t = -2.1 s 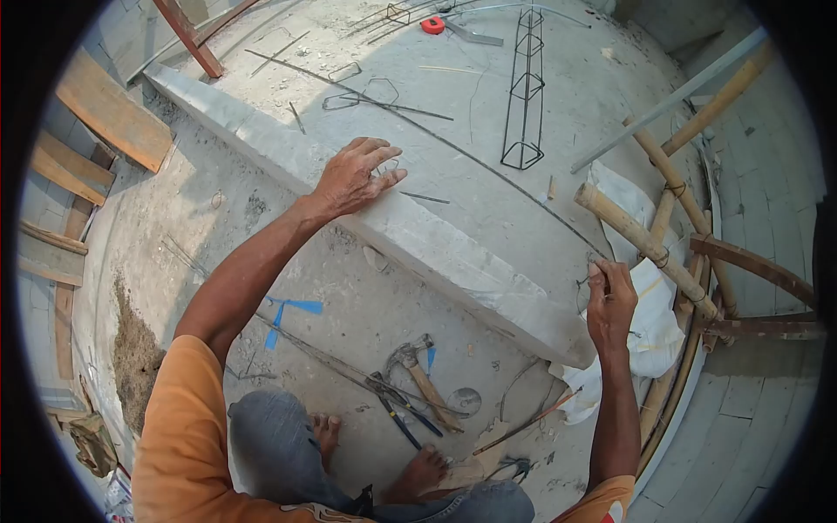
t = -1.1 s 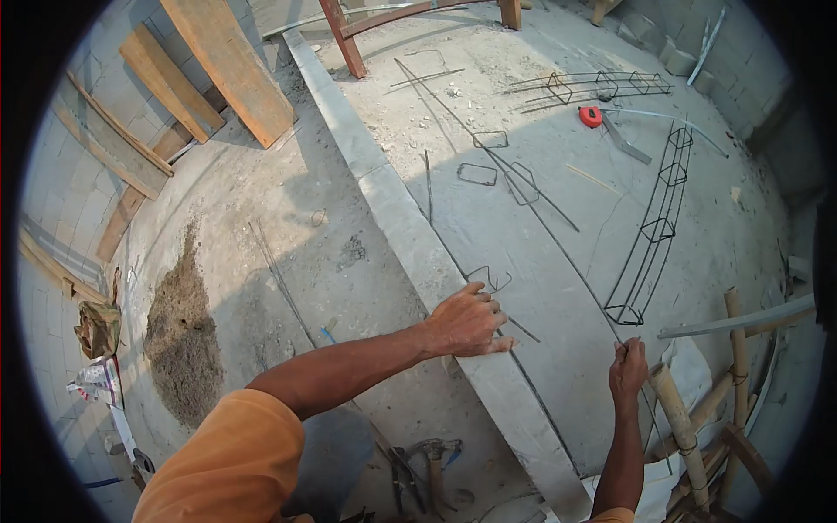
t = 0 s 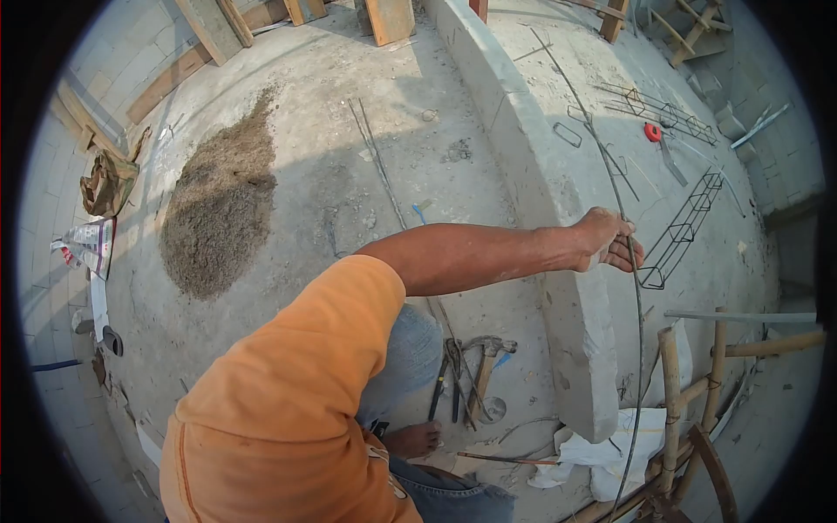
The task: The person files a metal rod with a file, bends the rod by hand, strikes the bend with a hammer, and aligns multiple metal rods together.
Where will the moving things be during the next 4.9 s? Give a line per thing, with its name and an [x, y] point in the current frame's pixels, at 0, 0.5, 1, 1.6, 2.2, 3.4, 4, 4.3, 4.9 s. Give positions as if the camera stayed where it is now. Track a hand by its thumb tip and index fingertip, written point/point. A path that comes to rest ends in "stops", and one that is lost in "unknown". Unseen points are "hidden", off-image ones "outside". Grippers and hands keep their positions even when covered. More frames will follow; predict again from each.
long thin metal rod: hidden [462, 322] [438, 343] [436, 348] [424, 311] [438, 341] [444, 354] stops

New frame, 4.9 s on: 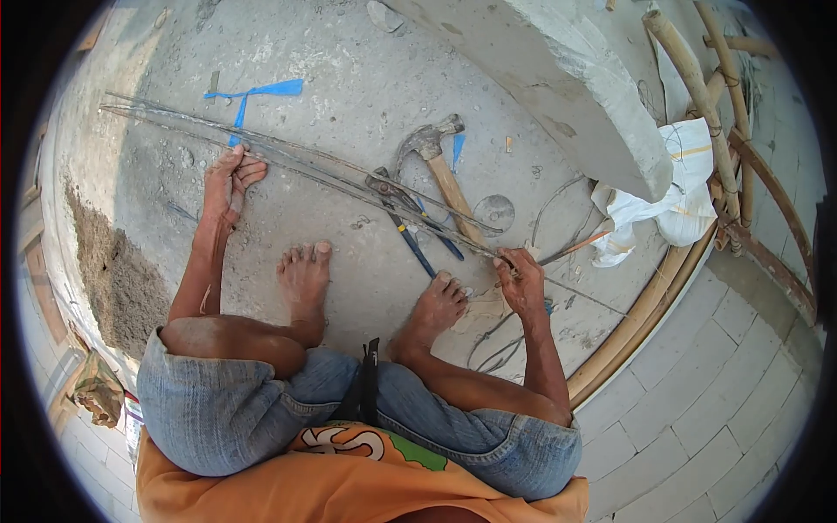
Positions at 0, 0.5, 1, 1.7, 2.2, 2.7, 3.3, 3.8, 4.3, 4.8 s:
long thin metal rod: [370, 203] [354, 194] [320, 181] [314, 175] [315, 174] [345, 190] [412, 214] [482, 246] [496, 271] [630, 175]
left hand: [237, 145]/[247, 146] [235, 144]/[246, 146] [230, 146]/[242, 149] [231, 146]/[241, 150] [232, 146]/[241, 148] [233, 144]/[243, 145] [275, 161]/[282, 162] [519, 274]/[511, 261] [511, 288]/[492, 283] [636, 191]/[599, 184]
right hand: [500, 257]/[501, 248] [504, 257]/[497, 247] [501, 258]/[500, 254] [500, 261]/[499, 254] [502, 260]/[497, 251] [499, 260]/[498, 253] [515, 264]/[517, 256] [519, 283]/[528, 271] [509, 293]/[515, 288] [547, 377]/[554, 374]

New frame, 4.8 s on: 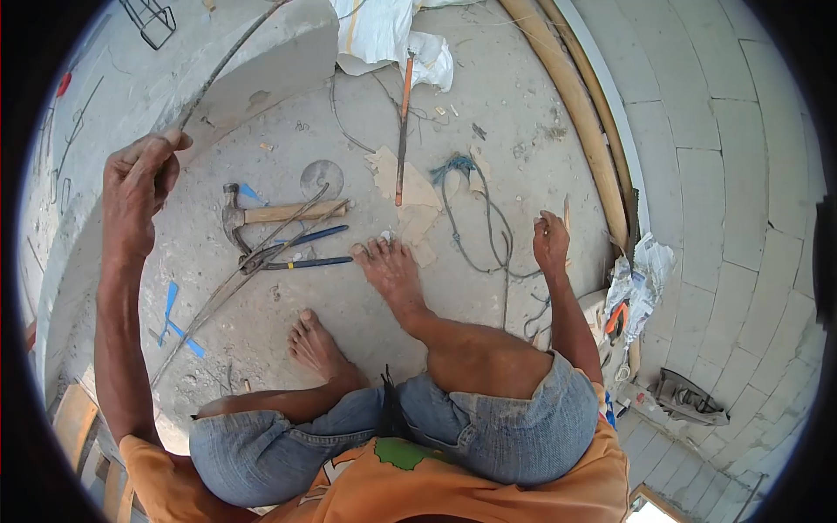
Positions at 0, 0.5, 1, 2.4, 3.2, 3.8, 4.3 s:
long thin metal rod: [170, 135] hidden [93, 225] [87, 230] [92, 231] [72, 285] [75, 308]
thin orange file / saw blade: [403, 129] [403, 129] [403, 129] [403, 129] [412, 130] [395, 30] [137, 72]
right hand: [536, 202]/[539, 192] [525, 241]/[528, 233] [508, 299]/[511, 293] [463, 257]/[465, 247] [411, 132]/[414, 123] [394, 61]/[392, 39] [136, 95]/[140, 74]

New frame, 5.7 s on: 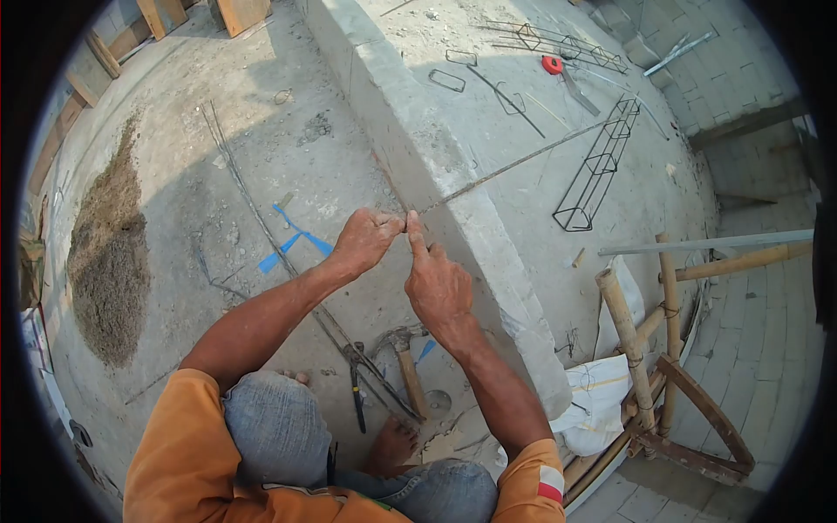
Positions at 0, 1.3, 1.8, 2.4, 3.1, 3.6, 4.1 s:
long thin metal rod: [386, 228] [372, 236] [373, 239] [382, 231] [378, 235] [369, 244] [370, 244]
thin orange file / saw blade: [435, 271] [419, 228] [426, 242] [430, 251] [415, 229] [439, 259] [426, 230]
left hand: [400, 222]/[389, 240] [395, 224]/[393, 236] [399, 224]/[397, 224] [403, 222]/[395, 228] stops
right hand: [424, 261]/[419, 211] [426, 258]/[415, 208] [425, 266]/[414, 217] [420, 255]/[412, 210] [418, 254]/[408, 209] [431, 279]/[419, 228] [425, 262]/[412, 213]

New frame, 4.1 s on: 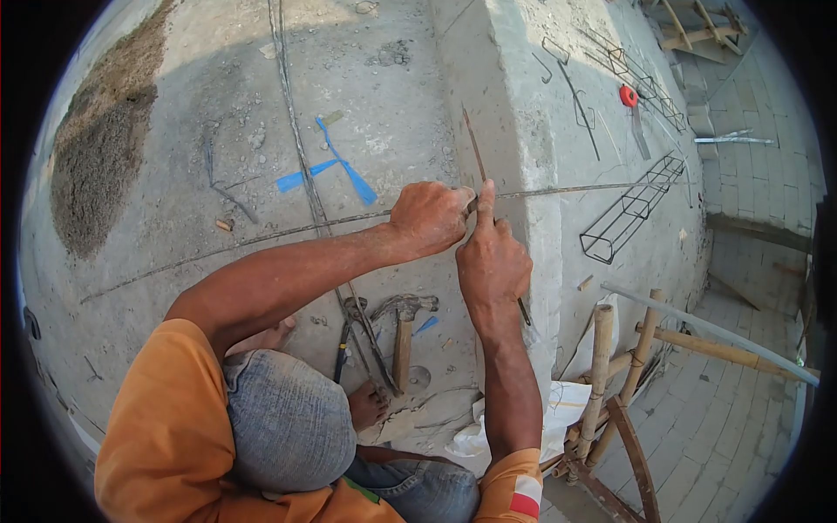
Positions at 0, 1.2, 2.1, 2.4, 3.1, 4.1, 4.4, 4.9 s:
thin orange file / saw blade: [496, 216] [508, 250] [499, 229] [496, 218] [501, 250] [504, 249] [503, 247] [494, 209]
right hand: [486, 250]/[496, 195] [502, 271]/[510, 212] [488, 253]/[494, 197] [489, 249]/[494, 192] [493, 274]/[500, 214] [492, 265]/[499, 213] [492, 264]/[498, 211] [488, 242]/[492, 184]

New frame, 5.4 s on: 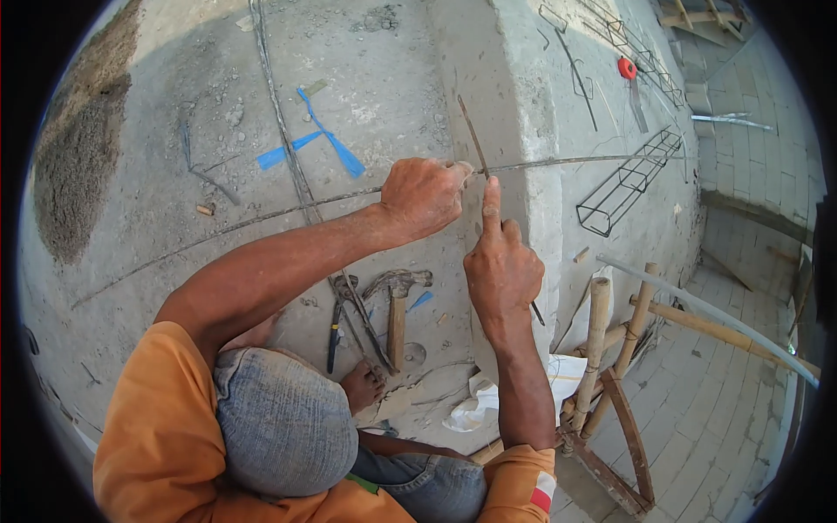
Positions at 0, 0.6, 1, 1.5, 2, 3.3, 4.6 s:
thin orange file / saw blade: [498, 209] [502, 222] [492, 186] [505, 233] [509, 246] [504, 213] [500, 223]
right hand: [491, 234]/[496, 175] [492, 244]/[497, 183] [487, 228]/[494, 168] [493, 257]/[501, 196] [501, 275]/[511, 214] [495, 240]/[504, 182] [490, 241]/[498, 186]

